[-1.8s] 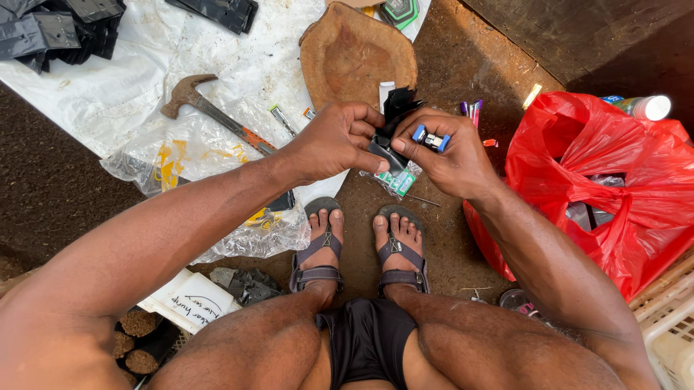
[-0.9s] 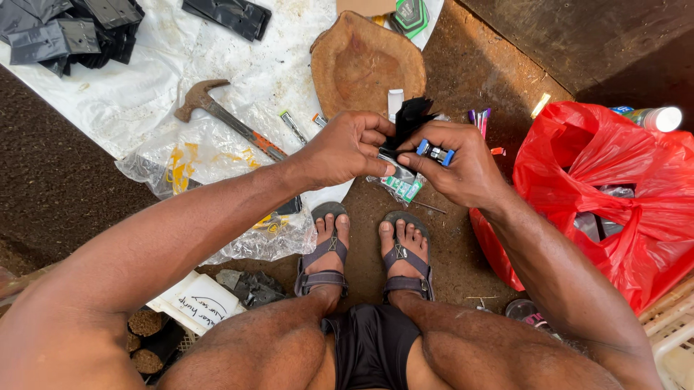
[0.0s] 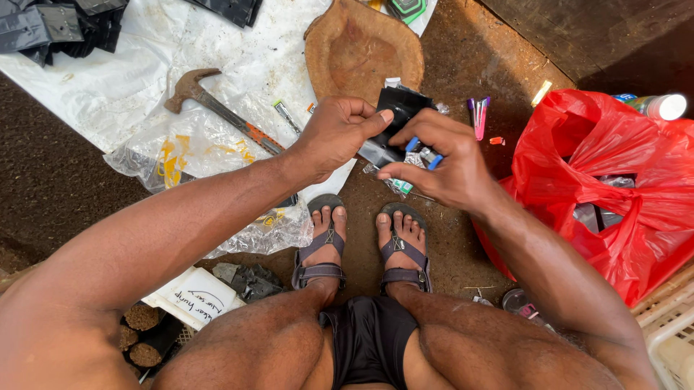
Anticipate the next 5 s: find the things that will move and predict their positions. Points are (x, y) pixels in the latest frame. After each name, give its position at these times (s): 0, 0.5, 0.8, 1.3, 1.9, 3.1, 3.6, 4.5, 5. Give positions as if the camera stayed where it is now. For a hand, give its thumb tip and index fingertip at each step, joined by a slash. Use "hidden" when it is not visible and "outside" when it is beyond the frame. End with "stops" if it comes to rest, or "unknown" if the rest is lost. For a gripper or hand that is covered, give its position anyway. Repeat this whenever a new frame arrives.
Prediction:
small blue stapler: (423, 154) (435, 140) (447, 125) (456, 120) (423, 160) (447, 118) (442, 131) (427, 149) (426, 151)
left hand: (391, 114)/(387, 129) (389, 162)/(393, 126) (387, 168)/(399, 130) (389, 124)/(391, 131) (388, 104)/(392, 118) (388, 148)/(392, 129) (382, 140)/(386, 127) (386, 127)/(389, 123) (386, 117)/(389, 125)
right hand: (385, 173)/(395, 147) (400, 150)/(404, 148) (411, 134)/(413, 136) (417, 118)/(419, 123) (383, 180)/(391, 149) (414, 125)/(415, 127) (404, 143)/(406, 129) (387, 161)/(396, 144) (393, 156)/(396, 149)

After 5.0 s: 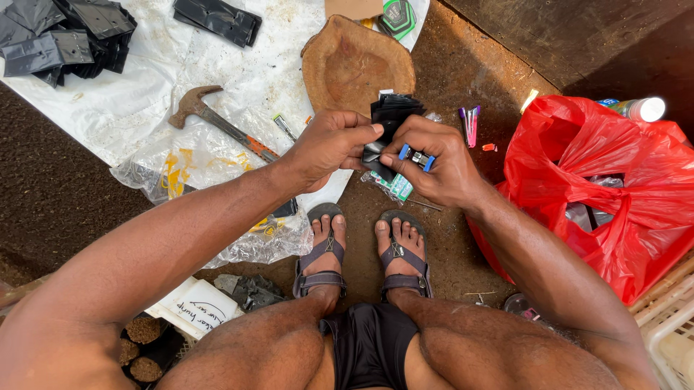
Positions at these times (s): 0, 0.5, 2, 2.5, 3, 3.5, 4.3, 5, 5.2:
small blue stapler: (416, 157) (421, 147) (418, 159) (416, 157) (423, 147) (442, 122) (465, 133) (434, 147) (428, 154)
left hand: (378, 126)/(382, 134) (376, 174)/(384, 143) (377, 118)/(370, 139) (373, 121)/(374, 136) (379, 166)/(383, 137) (387, 143)/(386, 143) (379, 158)/(382, 139) (382, 153)/(378, 142) (383, 150)/(379, 141)
right hand: (385, 163)/(388, 156) (390, 159)/(393, 156) (381, 177)/(389, 154) (379, 169)/(387, 154) (393, 157)/(394, 152) (406, 126)/(407, 128) (413, 125)/(432, 124) (405, 146)/(407, 135) (408, 152)/(401, 144)

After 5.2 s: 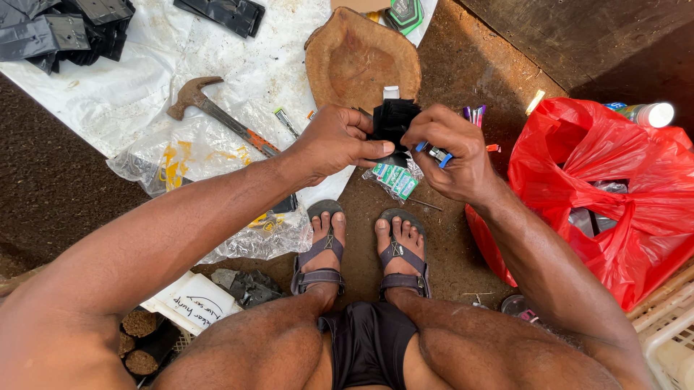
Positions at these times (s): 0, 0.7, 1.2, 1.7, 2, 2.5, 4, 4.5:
stack of black plastic seedling bags: (393, 125) (392, 128) (391, 110) (407, 93) (408, 97) (396, 103) (383, 83) (330, 60)
small blue stapler: (434, 153) (434, 143) (461, 145) (456, 120) (460, 118) (431, 124) (431, 91) (414, 117)
left hand: (387, 147)/(383, 137) (386, 166)/(383, 136) (386, 152)/(388, 124) (393, 138)/(399, 121) (383, 103)/(370, 62) (381, 101)/(364, 43) (386, 73)/(408, 52) (279, 5)/outside
right hand: (413, 150)/(407, 141) (405, 146)/(408, 142) (424, 147)/(428, 150) (420, 117)/(423, 96) (417, 121)/(424, 95) (401, 119)/(400, 93) (394, 103)/(390, 97) (376, 133)/(381, 116)

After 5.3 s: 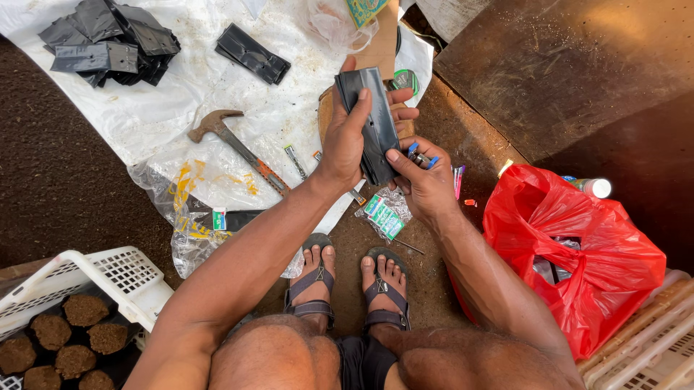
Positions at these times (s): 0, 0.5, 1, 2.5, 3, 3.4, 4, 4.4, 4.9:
stack of black plastic seedling bags: (372, 126) (385, 124) (380, 125) (375, 127) (374, 131) (373, 126) (374, 123) (367, 111) (373, 106)
small blue stapler: (421, 157) (441, 153) (438, 159) (436, 162) (428, 159) (427, 160) (438, 153) (420, 159) (407, 172)
left hand: (363, 92)/(352, 56) (391, 125)/(404, 105) (375, 113)/(392, 99) (379, 130)/(395, 108) (376, 140)/(393, 117) (366, 125)/(386, 112) (383, 144)/(393, 109) (380, 138)/(384, 93) (389, 135)/(392, 85)
right hand: (390, 154)/(392, 156) (407, 153)/(410, 151) (398, 170)/(406, 150) (405, 154)/(408, 156) (391, 162)/(403, 162) (398, 156)/(401, 155) (412, 146)/(411, 156) (404, 169)/(403, 153) (415, 164)/(398, 154)

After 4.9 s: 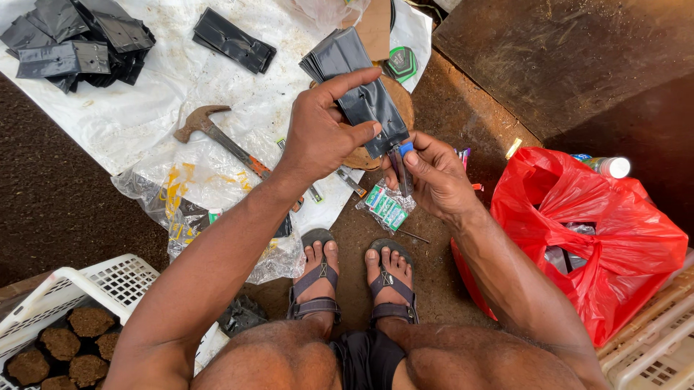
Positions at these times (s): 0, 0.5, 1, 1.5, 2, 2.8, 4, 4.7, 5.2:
stack of black plastic seedling bags: (361, 95) (367, 99) (366, 100) (368, 103) (363, 102) (363, 96) (378, 114) (381, 127) (385, 126)
small blue stapler: (402, 164) (404, 161) (405, 160) (401, 160) (414, 157) (407, 162) (443, 145) (435, 149) (445, 143)
left hand: (379, 126)/(379, 71) (385, 133)/(388, 79) (384, 134)/(386, 79) (385, 137)/(390, 83) (379, 137)/(384, 83) (381, 129)/(380, 72) (374, 144)/(388, 92) (380, 124)/(384, 130) (376, 121)/(387, 131)
right hand: (410, 155)/(392, 145) (409, 151)/(394, 145) (408, 150)/(396, 146) (402, 151)/(394, 150) (417, 147)/(403, 140) (415, 151)/(400, 149) (405, 147)/(411, 148) (404, 150)/(410, 154) (414, 142)/(417, 148)

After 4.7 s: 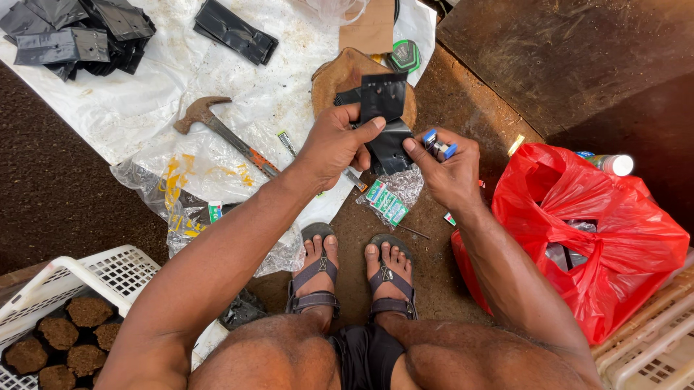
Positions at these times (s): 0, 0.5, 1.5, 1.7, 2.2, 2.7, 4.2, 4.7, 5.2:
stack of black plastic seedling bags: (384, 121) (387, 121) (371, 108) (378, 112) (379, 114) (377, 111) (381, 111) (383, 111) (385, 120)
small blue stapler: (438, 145) (449, 139) (401, 169) (402, 166) (402, 166) (407, 165) (400, 172) (396, 170) (438, 154)
left hand: (382, 119)/(387, 125) (379, 115)/(389, 126) (365, 94)/(379, 98) (370, 98)/(382, 104) (374, 101)/(385, 106) (372, 103)/(382, 106) (376, 101)/(387, 107) (377, 101)/(388, 108) (375, 122)/(388, 120)
right hand: (407, 145)/(412, 149) (418, 137)/(419, 143) (408, 158)/(394, 153) (408, 155)/(393, 152) (406, 155)/(396, 155) (416, 153)/(400, 151) (406, 162)/(392, 160) (400, 160)/(389, 159) (403, 154)/(407, 154)

